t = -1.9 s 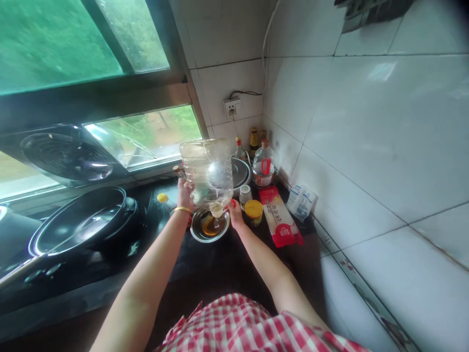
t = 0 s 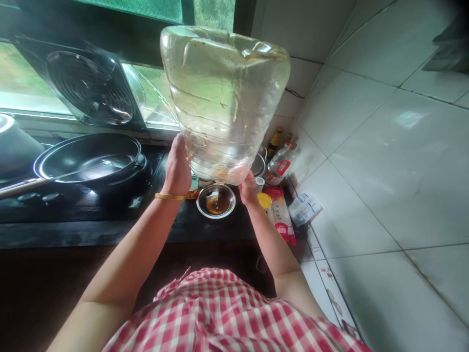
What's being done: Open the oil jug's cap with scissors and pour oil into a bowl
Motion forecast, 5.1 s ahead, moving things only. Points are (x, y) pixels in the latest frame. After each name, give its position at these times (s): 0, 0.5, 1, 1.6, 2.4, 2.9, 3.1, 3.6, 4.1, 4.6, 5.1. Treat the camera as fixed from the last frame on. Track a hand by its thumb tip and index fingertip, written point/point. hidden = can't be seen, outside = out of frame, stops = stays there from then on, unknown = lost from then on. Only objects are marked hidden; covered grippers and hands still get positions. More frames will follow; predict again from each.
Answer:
large clear plastic oil jug: (221, 106) (220, 111) (218, 115) (217, 119) (218, 123) (207, 124) (205, 125) (207, 125) (209, 135) (205, 139) (204, 142)
left hand: (177, 134)/(195, 130) (180, 133)/(196, 131) (178, 136)/(195, 134) (177, 142)/(194, 137) (177, 146)/(190, 140) (158, 150)/(175, 142) (156, 154)/(171, 143) (177, 157)/(186, 149) (183, 162)/(191, 155) (179, 166)/(184, 156) (179, 167)/(185, 160)
right hand: (240, 172)/(239, 169) (239, 172)/(238, 169) (239, 173)/(238, 169) (239, 175)/(238, 172) (238, 177)/(238, 174) (228, 176)/(230, 173) (226, 178)/(228, 174) (234, 174)/(234, 171) (236, 175)/(234, 172) (232, 176)/(230, 173) (230, 178)/(230, 175)

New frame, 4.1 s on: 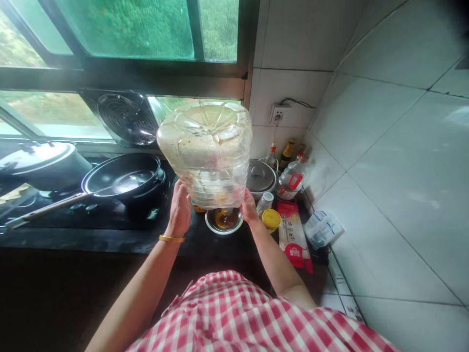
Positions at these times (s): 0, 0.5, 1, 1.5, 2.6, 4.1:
large clear plastic oil jug: (210, 155) (206, 159) (206, 162) (205, 163) (150, 239) (137, 253)
left hand: (182, 184)/(191, 176) (177, 188)/(185, 178) (177, 190)/(185, 181) (178, 192)/(185, 182) (153, 261)/(156, 255) (150, 237)/(133, 220)
right hand: (239, 193)/(238, 188) (235, 193)/(234, 189) (234, 195)/(234, 191) (233, 194)/(233, 190) (123, 234)/(126, 223) (128, 218)/(133, 219)

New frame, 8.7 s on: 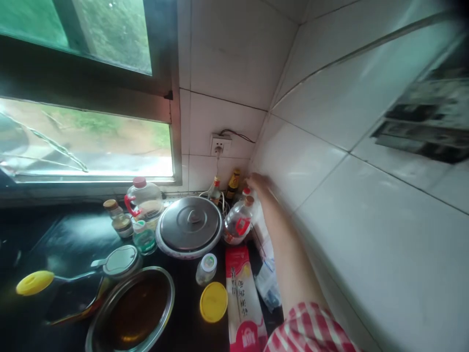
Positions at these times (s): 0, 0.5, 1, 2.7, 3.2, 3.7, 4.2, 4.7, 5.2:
glass sauce bottle with gold flip cap: hidden (242, 181) (165, 187) hidden hidden hidden hidden hidden hidden
right hand: (247, 179)/(248, 180) (244, 172)/(245, 171) (164, 149)/(169, 118) unknown

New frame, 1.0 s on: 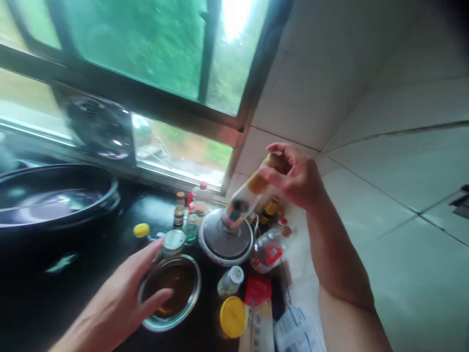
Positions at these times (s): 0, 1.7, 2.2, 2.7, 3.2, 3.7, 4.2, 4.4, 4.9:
glass sauce bottle with gold flip cap: (251, 194) hidden hidden hidden hidden outside outside outside outside

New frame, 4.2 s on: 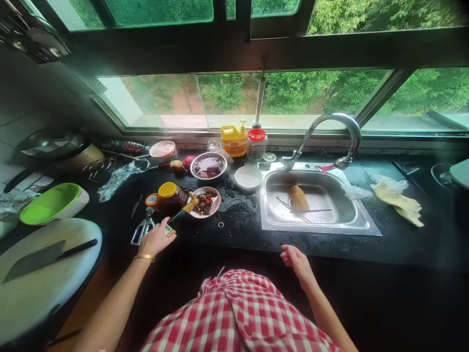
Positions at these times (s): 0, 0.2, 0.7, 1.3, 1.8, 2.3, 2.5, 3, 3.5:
glass sauce bottle with gold flip cap: (177, 218) (177, 220) (181, 216) (177, 216) (184, 225) (186, 225) (185, 227) (190, 217) (251, 244)
left hand: (174, 233)/(168, 218) (173, 235)/(168, 219) (179, 229)/(172, 216) (176, 231)/(168, 217) (181, 240)/(175, 224) (182, 238)/(178, 223) (180, 241)/(176, 225) (188, 229)/(182, 215) (247, 277)/(245, 243)
right hand: (287, 245)/(281, 248) (286, 243)/(280, 247) (287, 240)/(281, 244) (280, 239)/(275, 243) (261, 238)/(257, 241) (227, 233)/(226, 236) (223, 231)/(224, 233) (238, 239)/(236, 240) (287, 246)/(272, 228)

